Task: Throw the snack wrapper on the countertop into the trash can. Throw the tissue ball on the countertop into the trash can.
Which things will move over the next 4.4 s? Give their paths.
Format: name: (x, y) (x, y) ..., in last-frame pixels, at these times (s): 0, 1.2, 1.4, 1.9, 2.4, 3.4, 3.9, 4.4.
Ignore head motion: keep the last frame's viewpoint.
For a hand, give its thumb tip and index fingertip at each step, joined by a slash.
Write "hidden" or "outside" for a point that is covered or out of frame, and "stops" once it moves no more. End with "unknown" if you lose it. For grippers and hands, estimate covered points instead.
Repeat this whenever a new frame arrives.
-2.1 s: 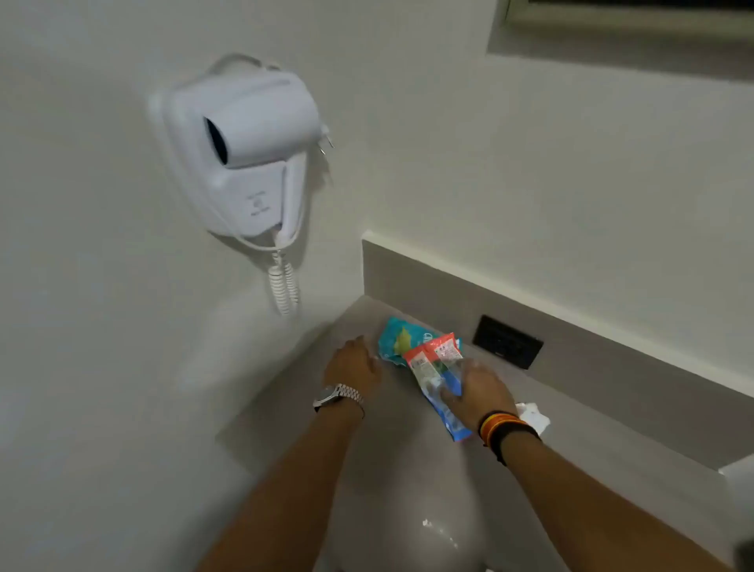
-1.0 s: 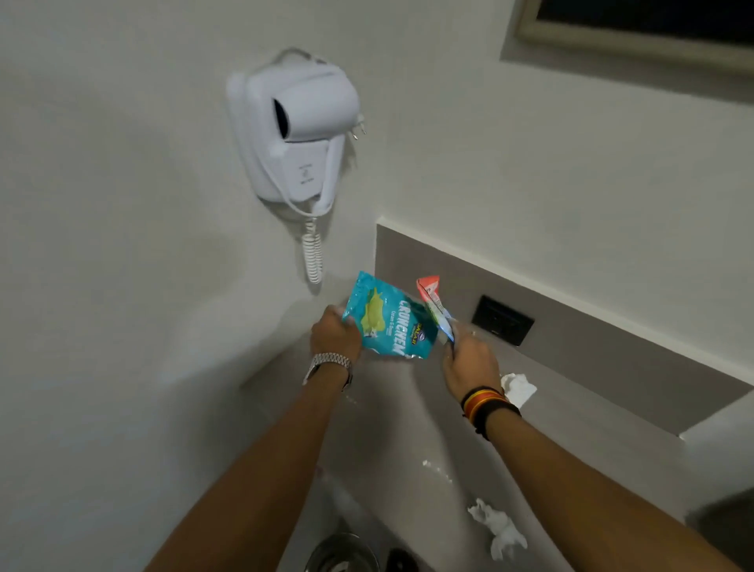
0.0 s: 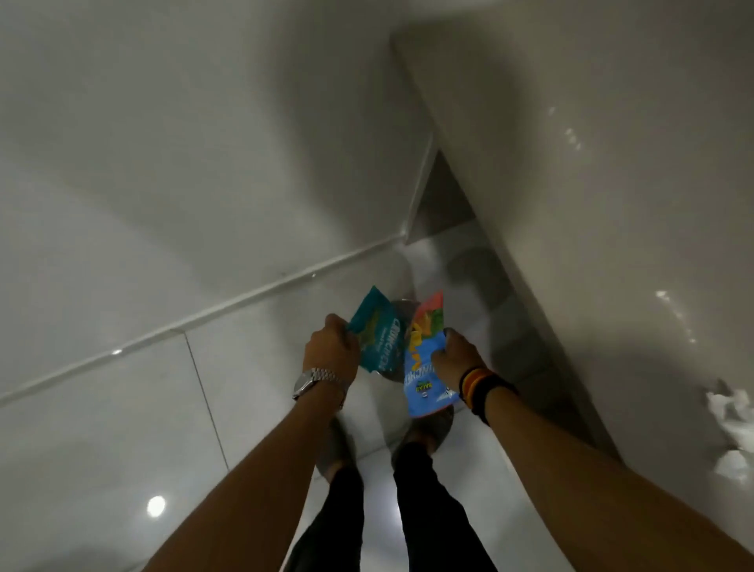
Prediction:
teal snack wrapper: (379, 334) (397, 346) stops
red and blue snack wrapper: (426, 357) (401, 366) stops
small crumpled white tissue: outside outside outside outside outside outside outside (470, 276)
long crumpled white tissue: (733, 427) (733, 427) (733, 427) (733, 427) (733, 427) (644, 303) (656, 305) (408, 242)
left hand: (350, 331)/(348, 330) (466, 248)/(501, 156) (626, 196)/(703, 93) outside outside (647, 381)/(629, 314) (682, 332)/(692, 271) (428, 250)/(418, 252)
right hand: (438, 352)/(437, 338) (535, 308)/(592, 201) outside outside outside outside outside (477, 293)/(472, 298)

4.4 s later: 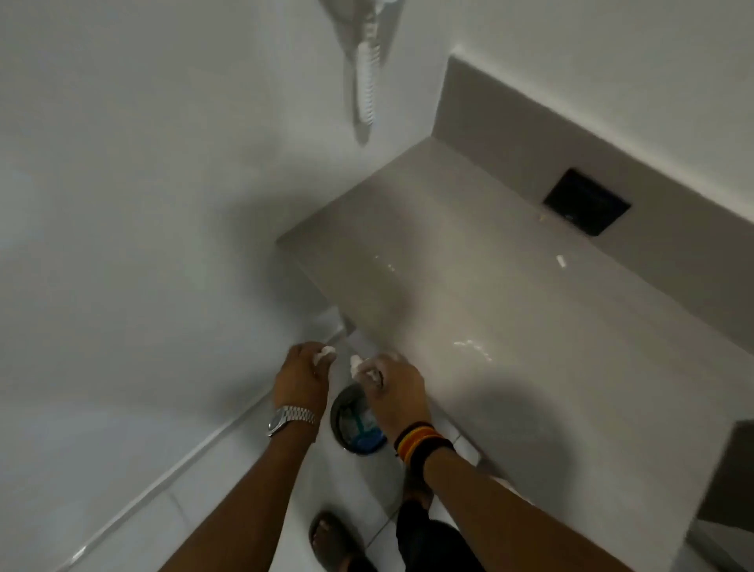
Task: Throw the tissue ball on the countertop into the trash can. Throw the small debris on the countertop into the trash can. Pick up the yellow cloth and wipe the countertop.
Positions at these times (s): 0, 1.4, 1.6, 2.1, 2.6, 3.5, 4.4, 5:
small white stick of debris: (561, 261) (561, 261) (561, 261) (579, 238) (502, 282) (339, 374) hidden hidden
left hand: (333, 359)/(329, 360) (349, 314)/(365, 264) (445, 264)/(461, 223) (537, 227)/(554, 208) (528, 226)/(527, 224) (295, 408)/(303, 400) (299, 373)/(299, 347) (452, 340)/(461, 289)
right hand: (362, 377)/(361, 380) (424, 314)/(430, 265) (531, 266)/(550, 222) (572, 254)/(566, 242) (565, 256)/(567, 243) (340, 383)/(335, 385) (344, 368)/(343, 373) (519, 369)/(560, 325)

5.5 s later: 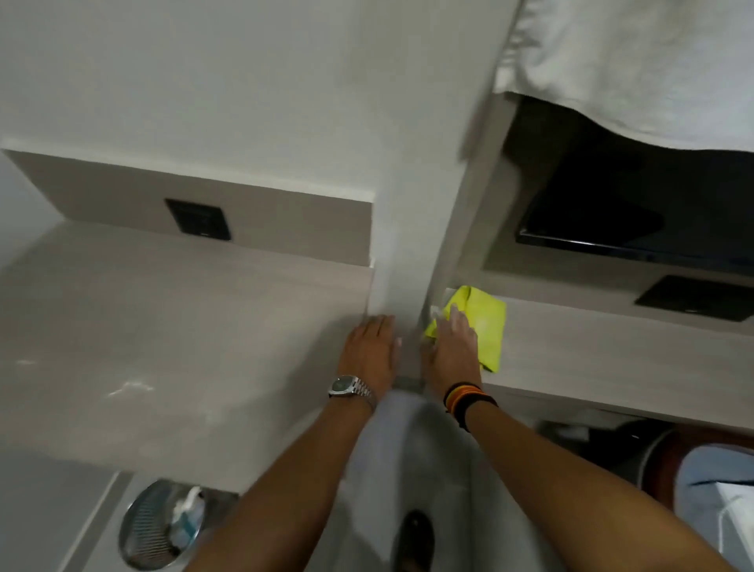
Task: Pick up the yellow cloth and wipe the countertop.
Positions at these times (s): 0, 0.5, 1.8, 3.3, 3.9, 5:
teal snack wrapper: (185, 522) (185, 522) (185, 522) outside outside (104, 525)
red and blue snack wrapper: (196, 532) (196, 532) (196, 532) outside outside (127, 528)
yellow cloth: (475, 323) (466, 323) (277, 384) (277, 384) (277, 384) (138, 414)
round metal trash can: (165, 525) (165, 525) (165, 525) outside outside (59, 518)
left hand: (396, 339)/(390, 318) (465, 336)/(440, 335) outside outside outside outside
right hand: (428, 342)/(439, 315) (472, 334)/(477, 338) outside (117, 550)/(123, 547) (61, 458)/(77, 435) (123, 405)/(158, 380)

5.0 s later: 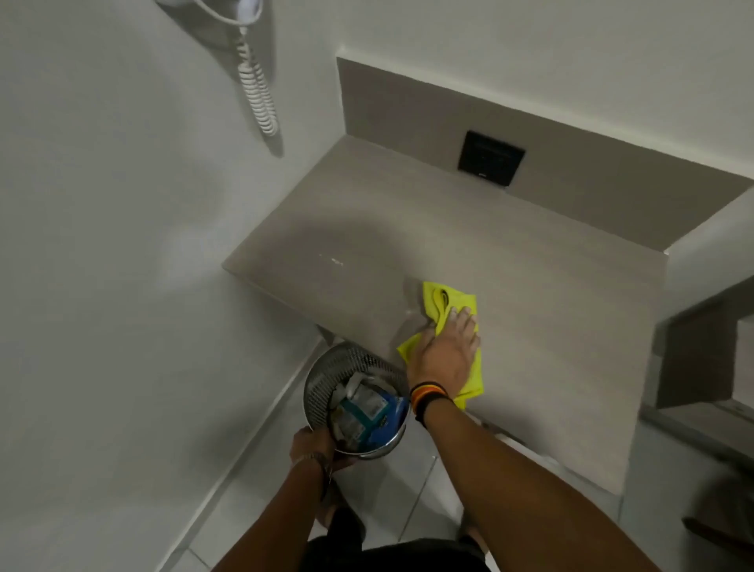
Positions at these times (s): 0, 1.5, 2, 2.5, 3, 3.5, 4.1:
teal snack wrapper: (362, 413) (299, 365) (270, 354) (263, 351) (278, 382) (336, 457) (360, 462)
red and blue snack wrapper: (388, 425) (322, 367) (292, 350) (283, 356) hidden hidden hidden
yellow cloth: (448, 342) (284, 280) (251, 264) (261, 227) (267, 346) (366, 439) (386, 462)
round metal trash can: (357, 400) (290, 353) (259, 342) (265, 340) (269, 348) (332, 431) (361, 447)
left hand: (335, 433)/(335, 439) (277, 385)/(276, 389) (247, 373)/(251, 382) (236, 366)/(239, 376) (260, 381)/(260, 393) (319, 477)/(321, 478) (348, 471)/(351, 475)
right hand: (430, 329)/(451, 314) (282, 296)/(281, 271) (261, 262)/(262, 254) (261, 247)/(263, 226) (284, 345)/(272, 327) (375, 431)/(368, 423) (390, 464)/(392, 443)

